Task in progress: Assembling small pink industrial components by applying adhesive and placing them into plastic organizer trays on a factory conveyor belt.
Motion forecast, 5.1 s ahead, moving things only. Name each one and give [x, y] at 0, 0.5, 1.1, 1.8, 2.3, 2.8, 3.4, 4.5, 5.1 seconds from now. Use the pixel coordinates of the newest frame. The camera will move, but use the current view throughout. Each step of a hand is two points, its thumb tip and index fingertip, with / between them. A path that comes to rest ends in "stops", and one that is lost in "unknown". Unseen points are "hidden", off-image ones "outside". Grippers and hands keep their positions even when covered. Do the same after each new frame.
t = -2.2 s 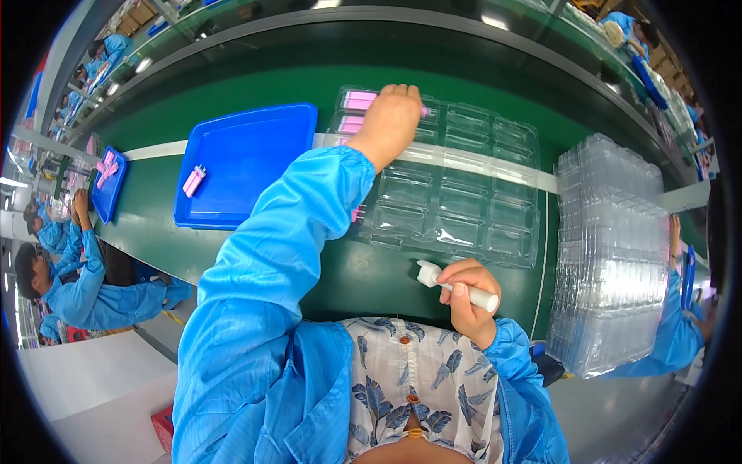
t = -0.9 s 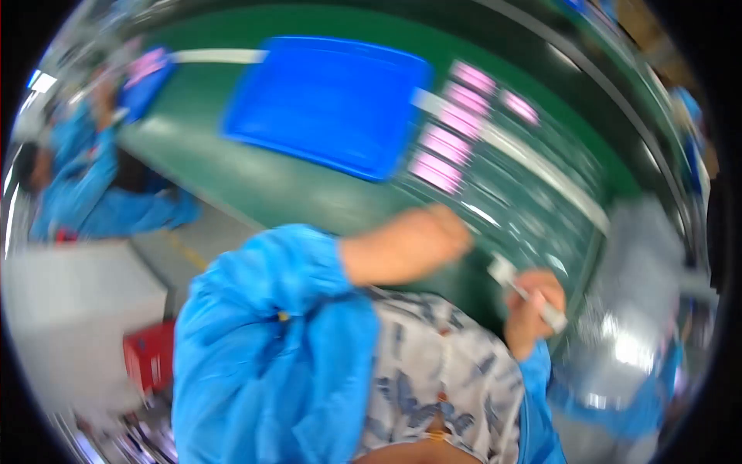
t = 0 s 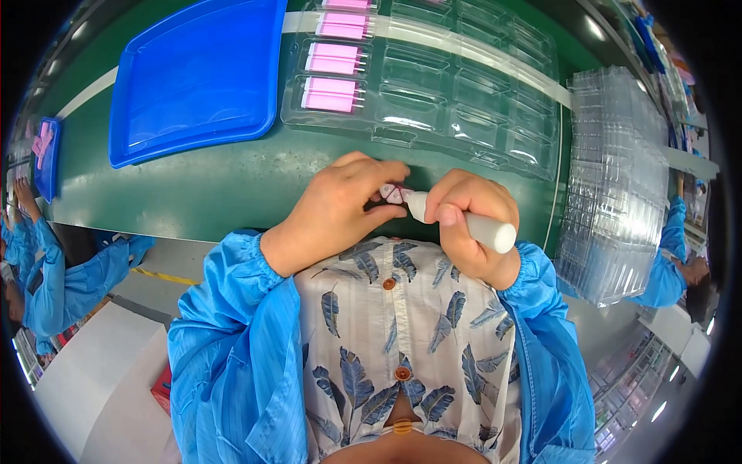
white adhesive applicator bottle: [458, 218] [454, 237] [445, 254] [489, 243] [515, 262] [407, 264] [256, 111] [68, 116] [331, 129]
blue plastic tray: [199, 79] [199, 79] [199, 79] [199, 79] [199, 79] [199, 79] [195, 79] [84, 101] [43, 138]
blue plastic tray: [48, 159] [48, 159] [48, 159] [48, 159] [48, 159] [48, 159] [48, 159] [42, 249] [111, 150]
pink component: [392, 194] [399, 197] [399, 192] [417, 121] [414, 41] stops
pink component: hidden hidden hidden hidden hidden hidden hidden [44, 209] [106, 106]
pink component: hidden hidden hidden hidden hidden hidden hidden [37, 232] [92, 134]
pink component: hidden hidden hidden hidden hidden hidden hidden [31, 211] [70, 121]
pink component: hidden hidden hidden hidden hidden hidden hidden [37, 251] [62, 183]
pink component: hidden hidden hidden hidden hidden hidden hidden [46, 255] [97, 171]
pink component: hidden hidden hidden hidden hidden hidden hidden [25, 226] [54, 144]
left hand: [395, 210]/[400, 185] [394, 214]/[397, 190] [385, 212]/[391, 193] [412, 139]/[426, 101] [348, 60]/[361, 32] [162, 140]/[162, 128] [66, 181]/[51, 187] [91, 289]/[83, 289] [173, 198]/[163, 193]
right hand: [436, 210]/[445, 217] [430, 224]/[443, 232] [420, 252]/[429, 247] [480, 235]/[479, 234] [501, 268]/[504, 255] [408, 303]/[374, 313] [275, 141]/[243, 127] [84, 116]/[65, 134] [326, 172]/[290, 165]

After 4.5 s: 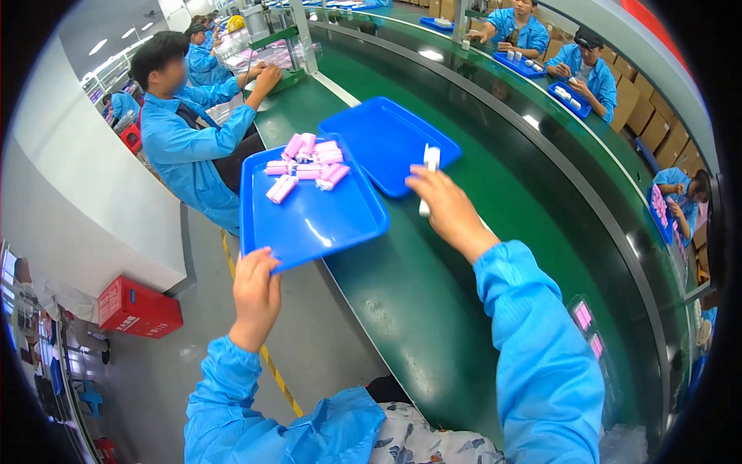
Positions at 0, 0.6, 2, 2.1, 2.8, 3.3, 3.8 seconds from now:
white adhesive applicator bottle: [428, 180] [548, 420] outside outside outside outside outside
blue plastic tray: [391, 142] [342, 99] stops
blue plastic tray: [311, 203] [448, 282] [470, 291] stops
pink component: [333, 176] [479, 259] [541, 424] [526, 448] [514, 450] stops
pink component: [307, 172] [446, 246] [466, 302] stops
pink component: [329, 157] [471, 236] [474, 268] stops
pink component: [278, 168] [417, 246] [439, 252] stops
pink component: [281, 188] [416, 263] [438, 279] stops
pink component: [306, 144] [456, 230] [464, 232] stops
left hand: [275, 271]/[274, 264] [431, 350]/[436, 344] [526, 424]/[542, 414] [511, 447]/[526, 441] [500, 447]/[516, 442] [501, 455]/[516, 448] [503, 457]/[517, 448]
right hand: [433, 201]/[413, 185] [525, 428]/[533, 423] outside/[570, 457] outside outside outside outside

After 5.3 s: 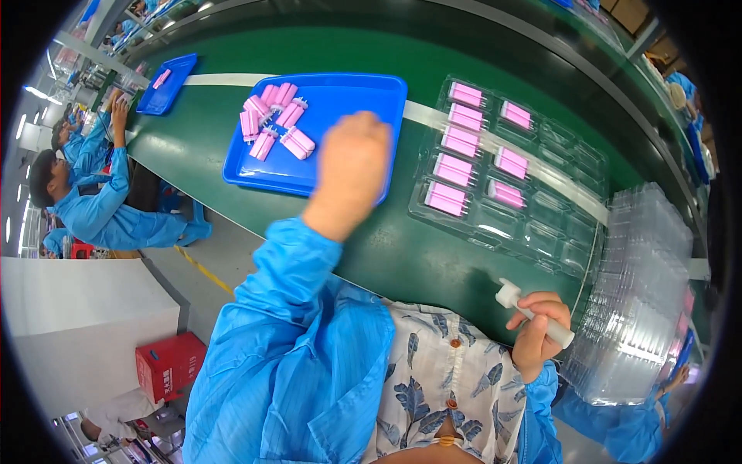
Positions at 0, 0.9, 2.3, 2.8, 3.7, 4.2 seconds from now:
white adhesive applicator bottle: [536, 313] [519, 310] [504, 322] [494, 323] [521, 328] [532, 327]
pink component: [298, 143] [469, 274] [471, 276] [469, 274] [477, 270] [498, 219]
left hand: [374, 148]/[383, 131] [457, 279]/[477, 268] [456, 287]/[465, 271] [457, 288]/[464, 271] [461, 280]/[480, 258] [454, 216]/[468, 192]
right hand: [539, 318]/[535, 306] [511, 297]/[514, 307] [486, 313]/[495, 313] [475, 316]/[484, 314] [500, 323]/[509, 320] [532, 329]/[530, 321]

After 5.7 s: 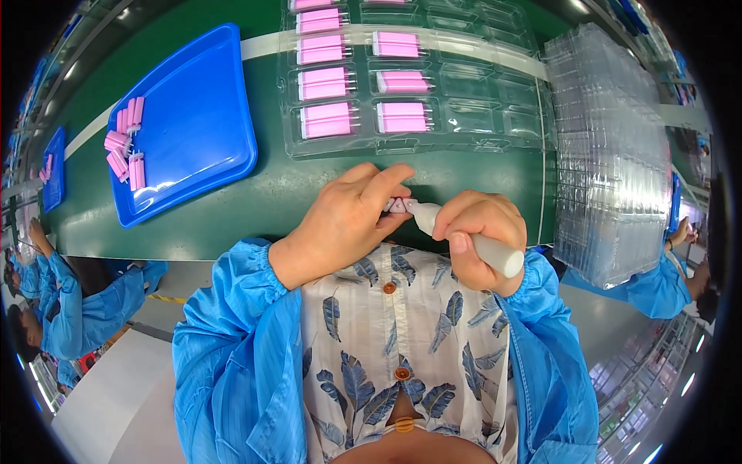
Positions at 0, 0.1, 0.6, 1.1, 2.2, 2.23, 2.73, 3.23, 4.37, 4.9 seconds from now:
white adhesive applicator bottle: [466, 237] [466, 236] [465, 244] [451, 240] [497, 239] [498, 240] [504, 224] [478, 234] [489, 229] [486, 218]
pink component: [400, 205] [400, 205] [402, 199] [402, 200] [403, 170] [404, 155] [390, 14] stops
pink component: [134, 111] [134, 111] [134, 111] [134, 111] [134, 111] [134, 111] [134, 111] [143, 106] [235, 107] [390, 187]
left hand: [394, 213]/[413, 169] [395, 214]/[413, 170] [398, 213]/[399, 194] [392, 216]/[397, 193] [396, 187]/[397, 152] [398, 169]/[399, 133] [341, 42]/[361, 16] [143, 114]/[142, 116] [253, 111]/[243, 86] [389, 201]/[395, 174]
right hand: [444, 232]/[454, 235] [441, 231]/[453, 232] [445, 236]/[455, 239] [425, 230]/[436, 232] [485, 233]/[487, 236] [485, 232]/[487, 235] [491, 223]/[492, 225] [464, 225]/[470, 228] [476, 222]/[479, 225] [469, 206]/[475, 217]

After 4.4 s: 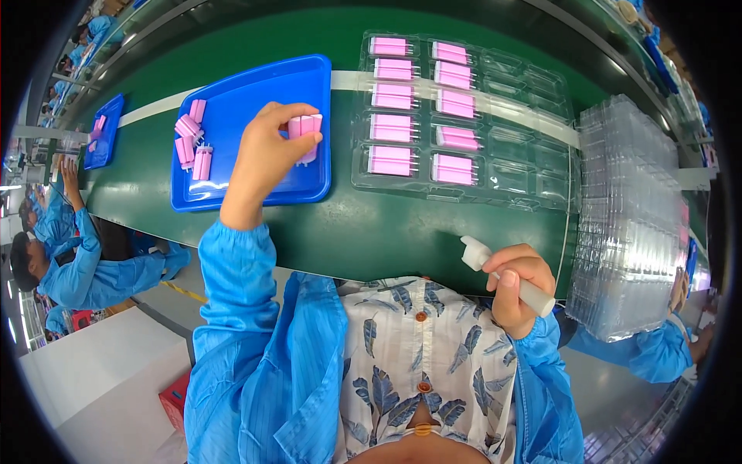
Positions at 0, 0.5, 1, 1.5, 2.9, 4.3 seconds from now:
white adhesive applicator bottle: [507, 276] [505, 264] [482, 250] [475, 266] [525, 291] [494, 286]
pink component: [305, 131] [426, 230] [426, 232] [431, 229] [515, 181] [505, 179]
pink component: [188, 128] [188, 128] [188, 128] [188, 128] [188, 128] [412, 234]
left hand: [318, 139]/[312, 114] [423, 242]/[433, 219] [423, 245]/[430, 222] [419, 242]/[423, 223] [498, 194]/[509, 166] [422, 248]/[421, 224]
right hand: [497, 268]/[499, 271] [492, 253]/[497, 263] [461, 239]/[470, 246] [457, 261]/[465, 262] [524, 310]/[519, 285] [485, 282]/[486, 280]

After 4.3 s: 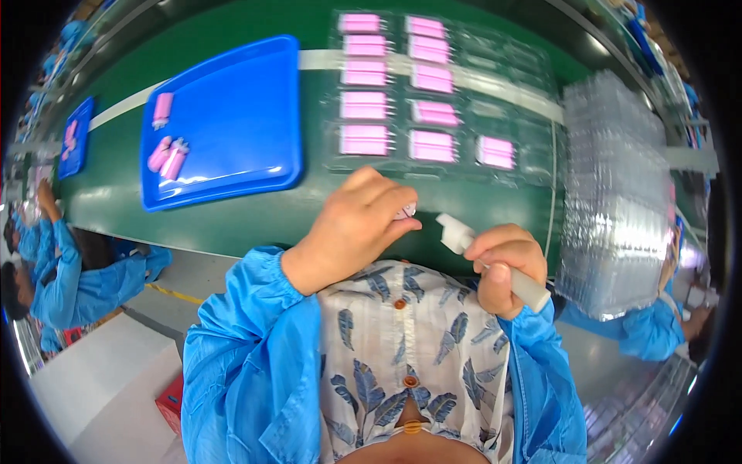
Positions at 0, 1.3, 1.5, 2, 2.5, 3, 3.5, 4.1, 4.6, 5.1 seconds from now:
white adhesive applicator bottle: [494, 262] [462, 255] [461, 252] [449, 264] [499, 269] [516, 255] [469, 255] [469, 253] [454, 237] [449, 250]
pink component: [405, 211] [412, 219] [412, 219] [410, 215] [439, 179] [496, 124] stops
pink component: [159, 155] [159, 155] [159, 155] [159, 155] [159, 155] [159, 155] [155, 151] [406, 210] [400, 212] [405, 215]
left hand: [414, 226]/[413, 201] [409, 235]/[407, 213] [409, 240]/[406, 216] [403, 237]/[404, 216] [431, 199]/[443, 158] [337, 90]/[344, 68] [168, 158]/[159, 134] [403, 220]/[410, 196] [400, 228]/[400, 192] [397, 231]/[405, 206]
right hand: [484, 259]/[486, 257] [440, 244]/[449, 251] [438, 244]/[447, 248] [424, 262]/[432, 256] [485, 274]/[488, 264] [525, 262]/[516, 244] [467, 261]/[468, 245] [452, 243]/[460, 248] [432, 230]/[438, 234] [426, 239]/[438, 244]

